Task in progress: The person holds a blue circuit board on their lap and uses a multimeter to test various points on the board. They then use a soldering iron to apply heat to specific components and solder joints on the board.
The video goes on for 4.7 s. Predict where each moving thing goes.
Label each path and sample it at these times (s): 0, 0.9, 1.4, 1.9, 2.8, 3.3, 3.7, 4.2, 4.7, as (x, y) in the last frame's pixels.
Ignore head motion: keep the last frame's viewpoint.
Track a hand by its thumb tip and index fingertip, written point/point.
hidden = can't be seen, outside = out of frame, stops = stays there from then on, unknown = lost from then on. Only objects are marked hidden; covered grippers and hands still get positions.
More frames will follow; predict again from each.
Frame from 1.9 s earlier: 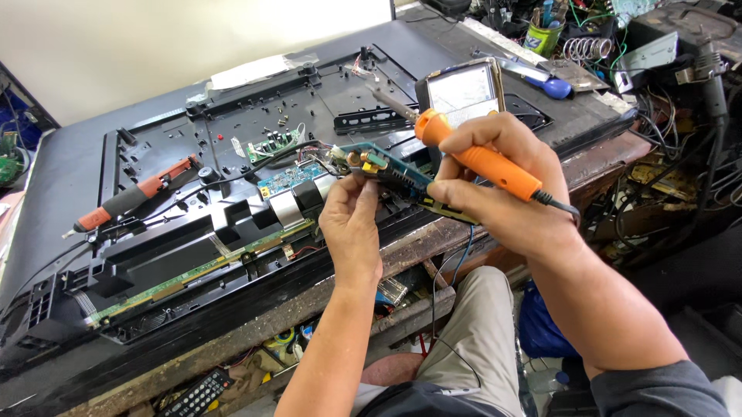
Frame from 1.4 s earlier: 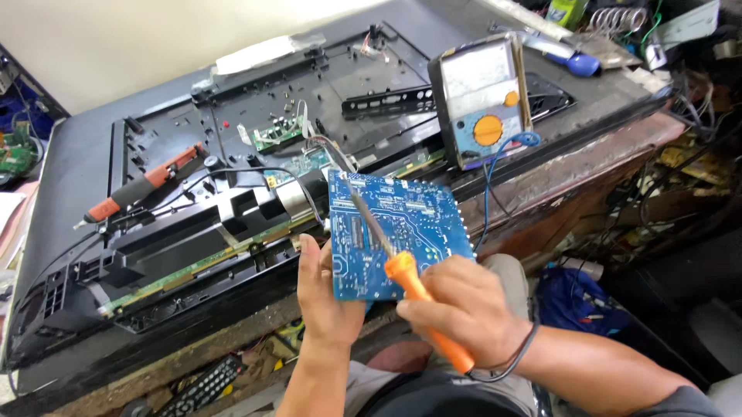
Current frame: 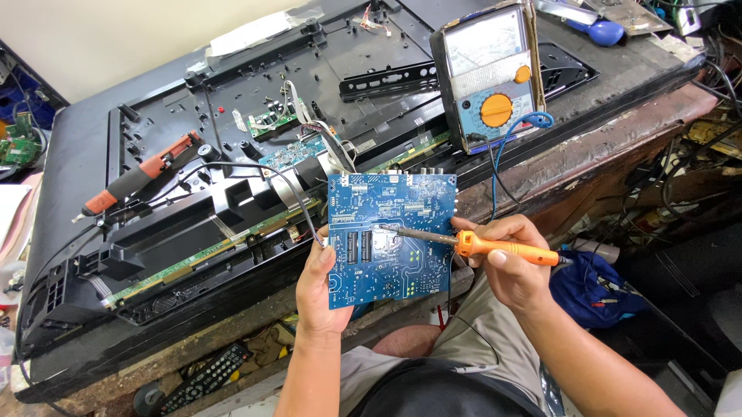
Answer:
orange soldering iron: (475, 244) (472, 248) (469, 247) (467, 247) (469, 248) (466, 247) (468, 248) (463, 250) (451, 277)
left hand: (331, 249)/(340, 221) (331, 250)/(342, 223) (333, 249)/(349, 226) (336, 253)/(349, 228) (333, 252)/(349, 227) (334, 253)/(349, 227) (337, 256)/(349, 224) (338, 256)/(347, 226) (336, 255)/(354, 231)
right hand: (491, 259)/(492, 240) (481, 263)/(485, 245) (479, 263)/(481, 245) (478, 261)/(481, 244) (479, 261)/(482, 244) (476, 258)/(477, 245) (478, 259)/(480, 244) (473, 263)/(477, 249) (471, 309)/(459, 276)

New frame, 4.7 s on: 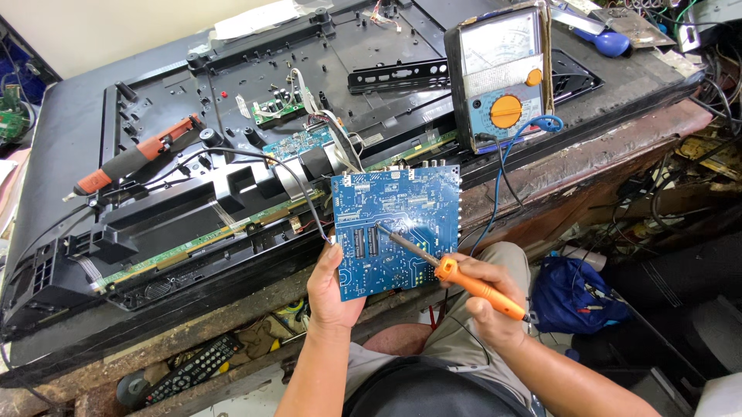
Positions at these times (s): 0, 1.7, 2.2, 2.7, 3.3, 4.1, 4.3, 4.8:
orange soldering iron: (456, 275) outside outside hidden hidden hidden hidden hidden
red multimeter probe with blue lead: hidden hidden hidden (437, 318) (437, 318) (437, 318) (437, 318) (380, 343)
right hand: (475, 307)/(462, 274) outside outside (640, 151)/(637, 155) (484, 353)/(499, 350) (488, 233)/(497, 242) (508, 243)/(524, 251) (621, 219)/(642, 218)

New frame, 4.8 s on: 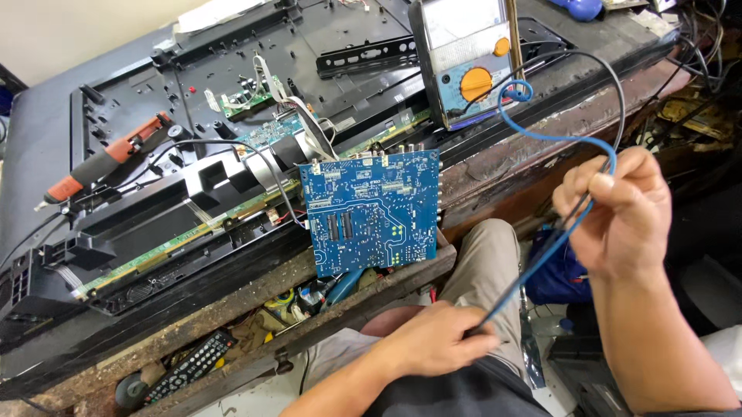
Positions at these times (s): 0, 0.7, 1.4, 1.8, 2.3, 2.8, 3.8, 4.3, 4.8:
red multimeter probe with blue lead: (373, 328) (290, 372) (334, 329) (338, 270) (346, 264) stops
gray multimeter probe with black lead: hidden hidden (432, 257) (416, 263) (413, 245) (413, 237) stops
left hand: (492, 339)/(478, 345) (300, 365)/(304, 365) (339, 313)/(345, 271) (342, 254)/(336, 248) (347, 246)/(343, 246) stops
right hand: (593, 185)/(612, 182) (587, 144)/(618, 141) (392, 250)/(387, 239) (377, 243)/(368, 231) (370, 233)/(367, 227) stops

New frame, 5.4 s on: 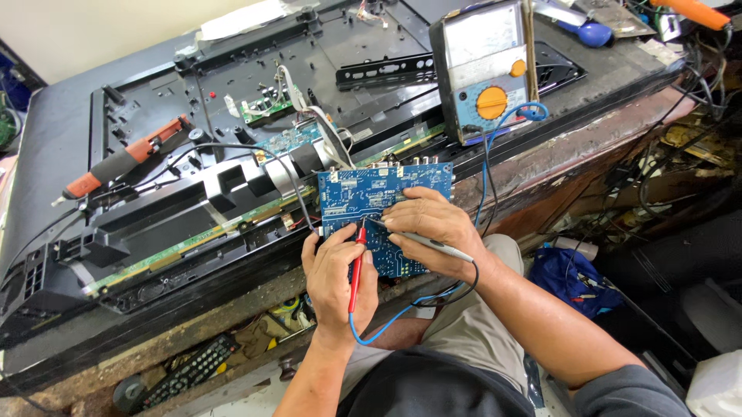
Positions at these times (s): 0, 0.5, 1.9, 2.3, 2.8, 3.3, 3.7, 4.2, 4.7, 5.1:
red multimeter probe with blue lead: (356, 269) (357, 266) (353, 268) (353, 267) (355, 267) (354, 268) (355, 267) (361, 274) (401, 291) (430, 249)
gray multimeter probe with black lead: (432, 243) (432, 240) (432, 241) (430, 240) (430, 240) (428, 238) (428, 240) (436, 243) (393, 301) (346, 305)
left hand: (367, 250)/(363, 249) (364, 250)/(364, 249) (361, 250)/(361, 248) (360, 251)/(359, 248) (363, 250)/(362, 249) (363, 250)/(361, 248) (363, 250)/(362, 247) (372, 256)/(368, 257) (376, 266)/(365, 252) (357, 260)/(355, 241)
right hand: (388, 237)/(385, 227) (390, 238)/(386, 226) (389, 238)/(384, 226) (387, 238)/(382, 226) (390, 236)/(384, 226) (389, 236)/(383, 226) (388, 236)/(384, 226) (387, 241)/(387, 221) (396, 270)/(383, 254) (397, 244)/(389, 223)

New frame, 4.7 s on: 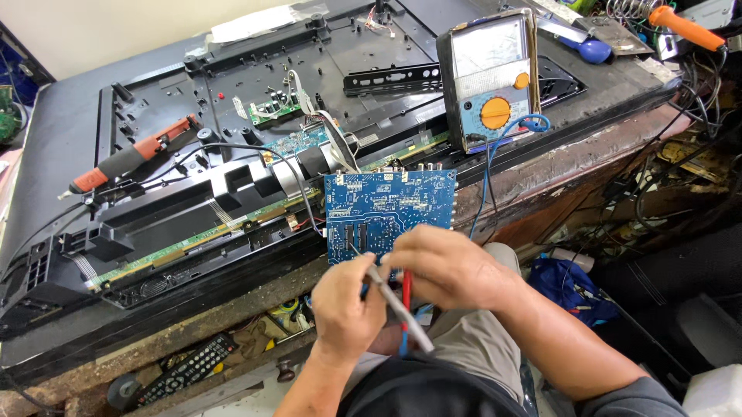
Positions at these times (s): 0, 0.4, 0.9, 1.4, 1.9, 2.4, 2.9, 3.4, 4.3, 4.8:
red multimeter probe with blue lead: (406, 295) (435, 255) (416, 256) (411, 255) stops
gray multimeter probe with black lead: (397, 306) (351, 308) (354, 292) stops
left hand: (381, 271)/(371, 256) (364, 263)/(362, 245) (369, 249)/(365, 248) stops
right hand: (402, 274)/(390, 258) (402, 250)/(396, 228) (391, 247)/(385, 233) (387, 245)/(378, 232) stops

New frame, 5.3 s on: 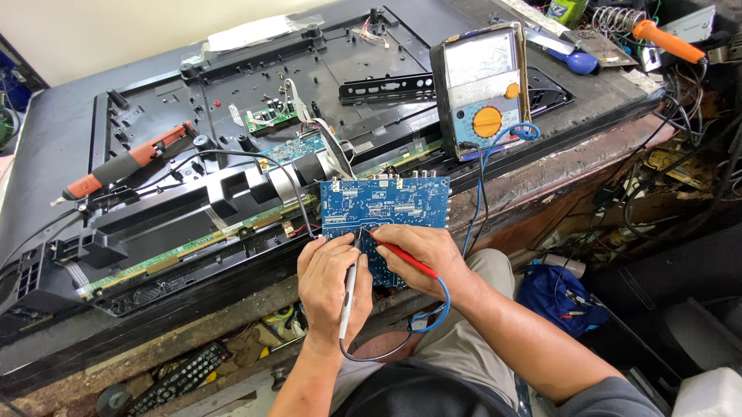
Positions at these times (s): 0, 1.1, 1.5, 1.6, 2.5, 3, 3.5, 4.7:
red multimeter probe with blue lead: (406, 257) (405, 257) (407, 251) (409, 251) (406, 252) (407, 254) (408, 251) (413, 234)
right hand: (380, 250)/(375, 234) (379, 249)/(375, 235) (382, 246)/(377, 230) (382, 247)/(377, 230) (381, 246)/(376, 232) (379, 247)/(374, 232) (382, 247)/(376, 232) (383, 235)/(379, 223)

